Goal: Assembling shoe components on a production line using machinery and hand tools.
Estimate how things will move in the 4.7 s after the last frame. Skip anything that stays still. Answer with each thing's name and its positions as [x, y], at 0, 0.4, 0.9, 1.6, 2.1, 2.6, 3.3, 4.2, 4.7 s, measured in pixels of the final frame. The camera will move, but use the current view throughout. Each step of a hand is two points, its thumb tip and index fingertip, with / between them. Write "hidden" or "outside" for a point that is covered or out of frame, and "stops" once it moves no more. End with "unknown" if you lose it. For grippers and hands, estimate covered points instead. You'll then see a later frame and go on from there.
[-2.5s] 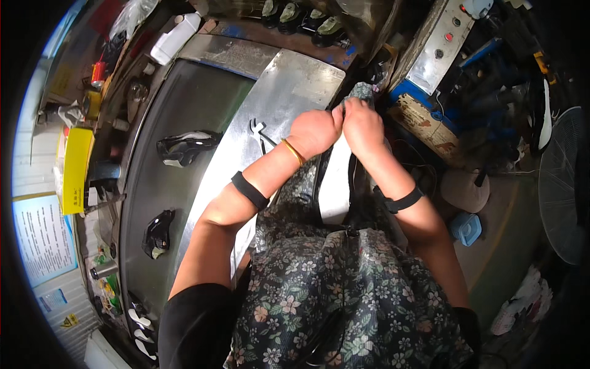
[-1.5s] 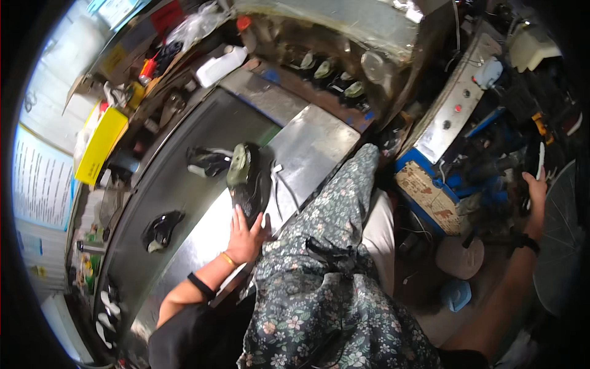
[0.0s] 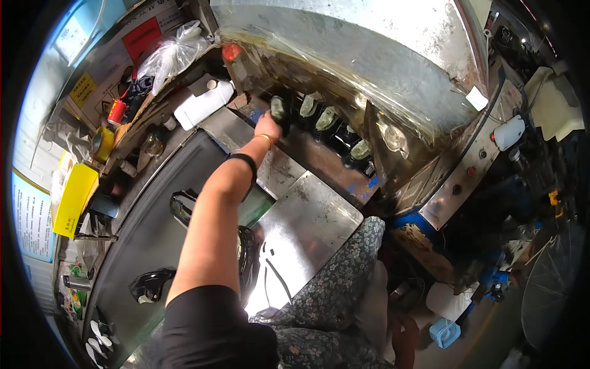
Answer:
black shoe on green last with white insole: [245, 258] [247, 254] [355, 276] [547, 243] [548, 245] [553, 260] stops
black shoe on green last with white insole: [280, 113] [295, 109] stops
glossy black shoe on green last: [183, 207] [183, 207] [183, 207] [183, 207] [183, 207] [183, 207] [183, 207] [341, 350] [361, 340]
left hand: [287, 127]/[278, 115] [256, 270]/[232, 236] [332, 303]/[331, 271] [343, 328]/[346, 312] [363, 326]/[367, 318] [414, 240]/[428, 233] [256, 189]/[235, 185] [354, 280]/[362, 278] [383, 297]/[385, 283]
right hand: [396, 323]/[399, 318] [372, 299]/[372, 292] [376, 330]/[383, 278] [529, 261]/[543, 240] [527, 253]/[542, 239] [370, 322]/[344, 279] [299, 284]/[298, 267] [360, 313]/[375, 295] [371, 306]/[386, 284]

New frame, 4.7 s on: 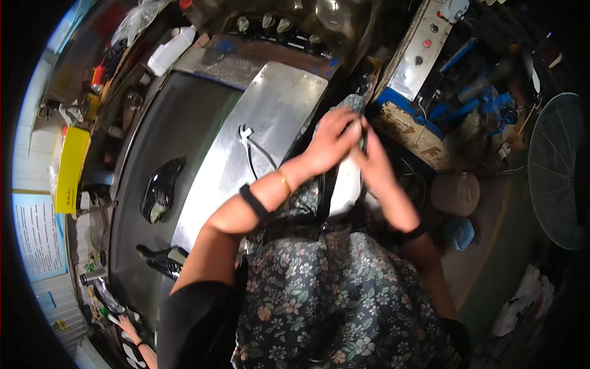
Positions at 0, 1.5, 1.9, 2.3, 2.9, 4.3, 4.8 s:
black shoe on green last with white insole: [532, 78] [532, 78] [532, 78] [532, 78] [532, 78] [320, 195] [275, 47]
glossy black shoe on green last: [345, 175] [294, 162] [315, 161] [320, 169] [304, 156] [232, 141] [232, 146]
left hand: [355, 131]/[353, 121] [284, 132]/[288, 135] [307, 159]/[294, 140] [309, 104]/[311, 123] [300, 176]/[291, 154] [268, 169]/[254, 145] [235, 139]/[231, 130]
right hand: [349, 150]/[358, 127] [311, 150]/[325, 136] [320, 159]/[338, 138] [329, 102]/[324, 113] [322, 84]/[308, 92] [357, 184]/[339, 178] [268, 95]/[281, 73]

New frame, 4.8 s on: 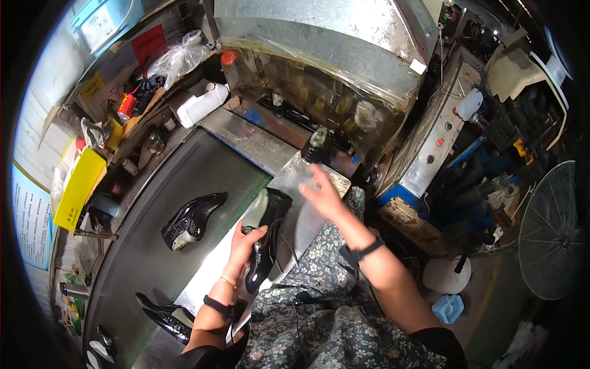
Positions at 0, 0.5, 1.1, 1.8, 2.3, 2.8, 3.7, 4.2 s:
glossy black shoe on green last: [264, 235] [490, 190] [526, 180] [520, 168] [207, 201] [224, 194] [365, 278] [351, 279]
left hand: [267, 229]/[262, 217] [328, 275]/[329, 248] [326, 282]/[328, 267] [308, 273]/[307, 263] [205, 222]/[187, 195] [231, 201]/[226, 181] [369, 235]/[371, 227] [350, 250]/[348, 233]
right hand: [302, 191]/[315, 169] [476, 229]/[495, 201] [510, 205]/[519, 181] [500, 179]/[509, 164] [509, 167]/[512, 153] [374, 244]/[374, 238] [367, 251]/[370, 238] [363, 253]/[350, 257]

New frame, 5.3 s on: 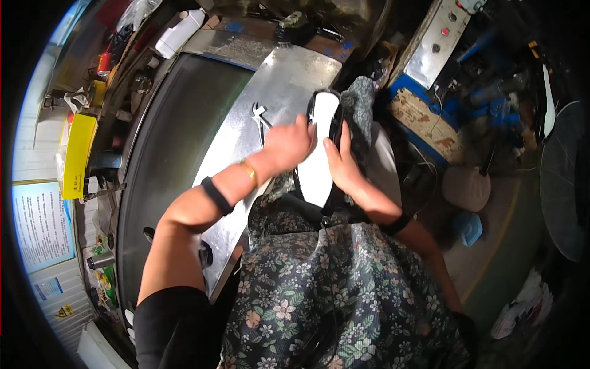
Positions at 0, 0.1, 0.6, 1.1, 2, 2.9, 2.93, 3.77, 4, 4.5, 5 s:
glossy black shoe on green last: [319, 148] [321, 154] [323, 152] [322, 148] [236, 134] [236, 130] [235, 129] [554, 92] [549, 80] [548, 85] [544, 76]
left hand: [311, 131]/[299, 130] [307, 144]/[300, 137] [326, 92]/[325, 110] [319, 178]/[316, 149] [339, 152]/[341, 134] [245, 124]/[224, 111] [244, 122]/[223, 109] [315, 164]/[318, 152] [319, 162]/[322, 154] [330, 163]/[331, 156] [274, 163]/[272, 153]
right hand: [326, 145]/[345, 124] [326, 149]/[345, 129] [339, 93]/[341, 94] [339, 79]/[324, 85] [491, 122]/[523, 109] [337, 72]/[346, 55] [326, 59]/[336, 44] [537, 118]/[551, 94] [542, 105]/[548, 81] [522, 94]/[535, 78] [536, 89]/[540, 75]

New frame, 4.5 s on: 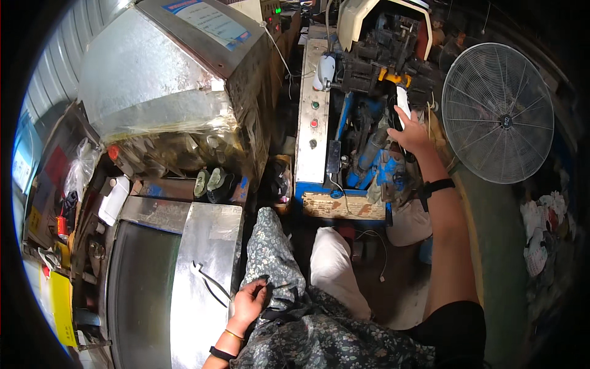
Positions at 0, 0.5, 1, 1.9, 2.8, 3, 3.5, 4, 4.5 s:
glossy black shoe on green last: [401, 106] [401, 95] [397, 98] [384, 107] stops
dark patent shoe on green last: outside outside outside [260, 290] [259, 289] [261, 288] [264, 291] [249, 291] [258, 289]
left hand: [265, 291]/[263, 285] [223, 307]/[218, 301] outside [251, 240]/[264, 242] [255, 264]/[248, 250] [252, 265]/[246, 248] [250, 291]/[240, 277] [240, 277]/[231, 275] [223, 243]/[241, 244]
right hand: [388, 132]/[393, 107] [403, 111]/[401, 94] [345, 148]/[342, 139] [256, 250]/[254, 244] [259, 267]/[265, 267] [263, 270]/[269, 263] [268, 274]/[267, 263] [251, 278]/[259, 262] [257, 234]/[253, 244]

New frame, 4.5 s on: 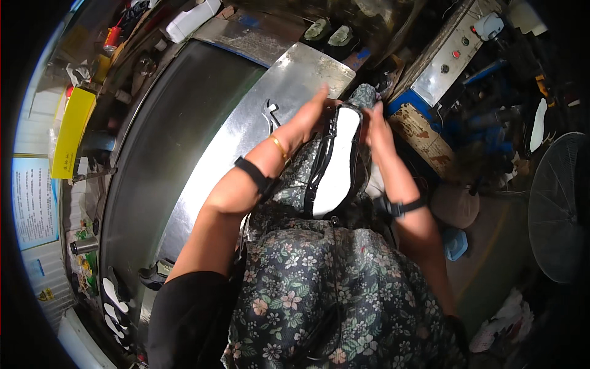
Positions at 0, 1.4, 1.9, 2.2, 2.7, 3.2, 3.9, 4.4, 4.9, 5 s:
glossy black shoe on green last: [537, 125] [530, 114] [310, 90] [279, 23] [301, 21] stops
dark patent shoe on green last: [336, 162] [249, 137] [249, 137] [249, 137] [249, 137] [263, 126] [549, 124] [549, 123] [544, 118] [544, 121]
left hand: [328, 93]/[341, 107] [304, 154]/[309, 145] [265, 72]/[282, 79] [277, 18]/[267, 17] [290, 71]/[283, 49] [256, 111]/[258, 102] [335, 177]/[338, 172] [339, 173]/[341, 169] [340, 171]/[342, 166] [341, 168]/[343, 163]
right hand: [371, 107]/[354, 113] [507, 138]/[533, 130] [376, 150]/[370, 124] [409, 187]/[415, 175] [403, 190]/[404, 184] [307, 158]/[309, 127] [540, 141]/[551, 130] [540, 141]/[550, 131] [527, 133]/[539, 123] [523, 130]/[538, 122]

